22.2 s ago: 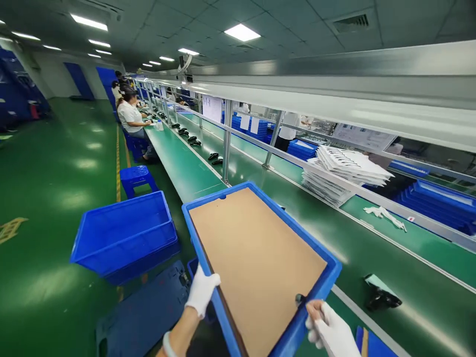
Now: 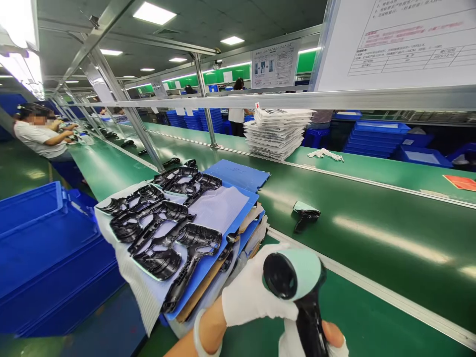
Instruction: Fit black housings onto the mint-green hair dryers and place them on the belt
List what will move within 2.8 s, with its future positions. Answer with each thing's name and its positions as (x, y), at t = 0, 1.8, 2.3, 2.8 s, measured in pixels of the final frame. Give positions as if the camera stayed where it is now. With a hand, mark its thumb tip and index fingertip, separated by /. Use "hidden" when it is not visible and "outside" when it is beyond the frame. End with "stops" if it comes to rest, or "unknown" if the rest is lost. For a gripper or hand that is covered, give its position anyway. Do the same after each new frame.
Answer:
mint-green and black hair dryer housing: (296, 281) (288, 289) (285, 297) (288, 309)
left hand: (303, 314)/(288, 251) (284, 302)/(268, 246) (285, 321)/(268, 251) (289, 343)/(271, 253)

